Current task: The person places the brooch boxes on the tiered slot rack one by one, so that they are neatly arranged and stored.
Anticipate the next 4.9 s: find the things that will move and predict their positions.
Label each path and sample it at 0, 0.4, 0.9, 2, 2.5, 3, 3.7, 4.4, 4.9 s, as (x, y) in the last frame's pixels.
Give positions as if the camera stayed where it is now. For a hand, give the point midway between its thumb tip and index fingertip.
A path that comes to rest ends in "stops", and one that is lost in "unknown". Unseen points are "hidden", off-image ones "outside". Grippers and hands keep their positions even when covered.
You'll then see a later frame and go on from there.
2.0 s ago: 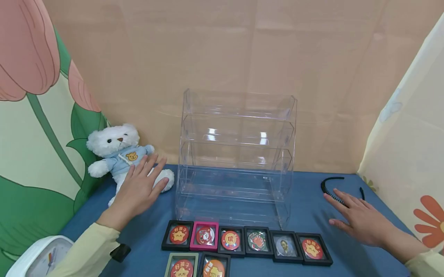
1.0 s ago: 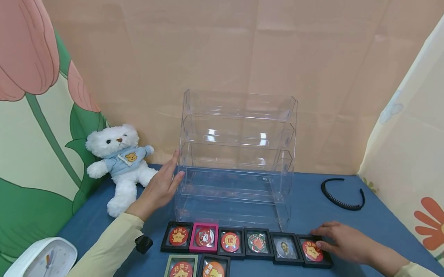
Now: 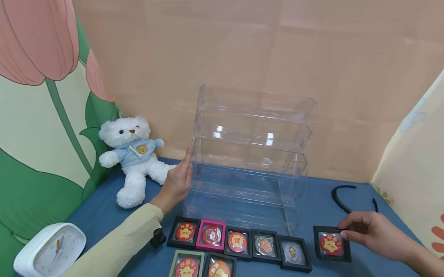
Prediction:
black brooch box with red and yellow star badge: (332, 244) (288, 193) (253, 157) (216, 153) (210, 152) stops
right hand: (335, 232) (300, 187) (263, 154) (222, 150) (214, 149) (216, 149) (279, 229) (296, 244) (297, 251)

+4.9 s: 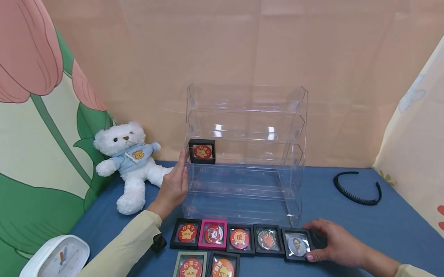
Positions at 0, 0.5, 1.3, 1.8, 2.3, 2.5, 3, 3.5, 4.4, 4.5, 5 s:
black brooch box with blue portrait badge: (298, 245) (303, 247) (309, 234) (311, 228) (310, 219) (309, 214) (308, 197) (298, 180) (267, 152) (264, 150) (254, 150)
right hand: (301, 242) (308, 233) (313, 222) (317, 216) (319, 209) (318, 205) (319, 189) (309, 172) (278, 147) (275, 145) (262, 145)

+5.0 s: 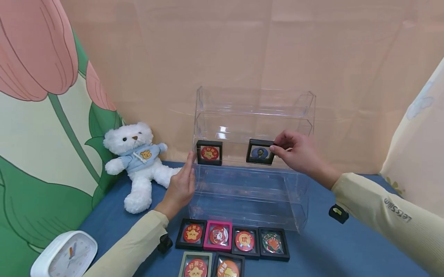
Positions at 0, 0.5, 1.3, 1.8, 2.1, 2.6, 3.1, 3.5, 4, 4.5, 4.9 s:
black brooch box with blue portrait badge: (261, 152) (253, 157) (244, 157) (237, 156) stops
black brooch box with green and red badge: (273, 243) (273, 243) (273, 243) (273, 243) (273, 243) (273, 243) (273, 243) (273, 243) (273, 242) (278, 246) (286, 254)
right hand: (269, 148) (260, 152) (252, 153) (245, 152) (243, 151) (251, 150) (279, 195) (285, 242) (277, 239) (281, 243) (289, 251)

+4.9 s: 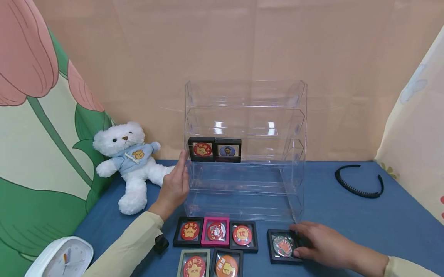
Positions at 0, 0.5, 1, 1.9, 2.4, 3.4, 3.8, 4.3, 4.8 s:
black brooch box with green and red badge: (284, 246) (289, 249) (290, 250) (293, 244) (296, 213) (289, 176) (278, 158) (266, 145) (261, 145)
right hand: (287, 243) (293, 245) (294, 245) (298, 234) (303, 206) (298, 168) (287, 150) (275, 138) (268, 139)

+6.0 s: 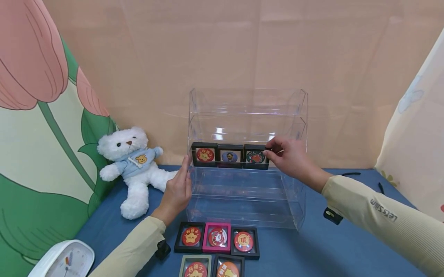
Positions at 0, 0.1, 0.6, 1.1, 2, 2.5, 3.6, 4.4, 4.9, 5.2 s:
black brooch box with red Chinese character badge: (244, 242) (244, 242) (244, 242) (244, 242) (244, 241) (245, 241) (275, 259) (280, 261) (282, 263) (283, 263)
right hand: (262, 152) (262, 152) (261, 152) (259, 168) (248, 244) (249, 245) (279, 250) (285, 257) (288, 252) (289, 251)

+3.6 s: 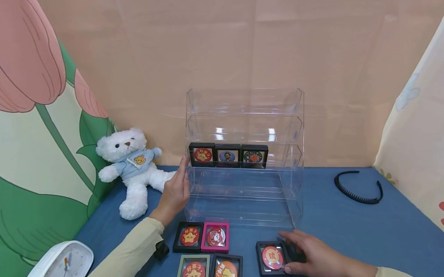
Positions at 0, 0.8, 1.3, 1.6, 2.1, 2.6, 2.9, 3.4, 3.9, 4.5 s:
black brooch box with red Chinese character badge: (273, 258) (277, 260) (280, 262) (281, 262) (286, 259) (293, 239) (297, 225) (302, 205) (300, 166) (294, 138)
right hand: (277, 250) (283, 256) (286, 251) (287, 250) (292, 245) (300, 230) (306, 217) (311, 198) (312, 159) (307, 132)

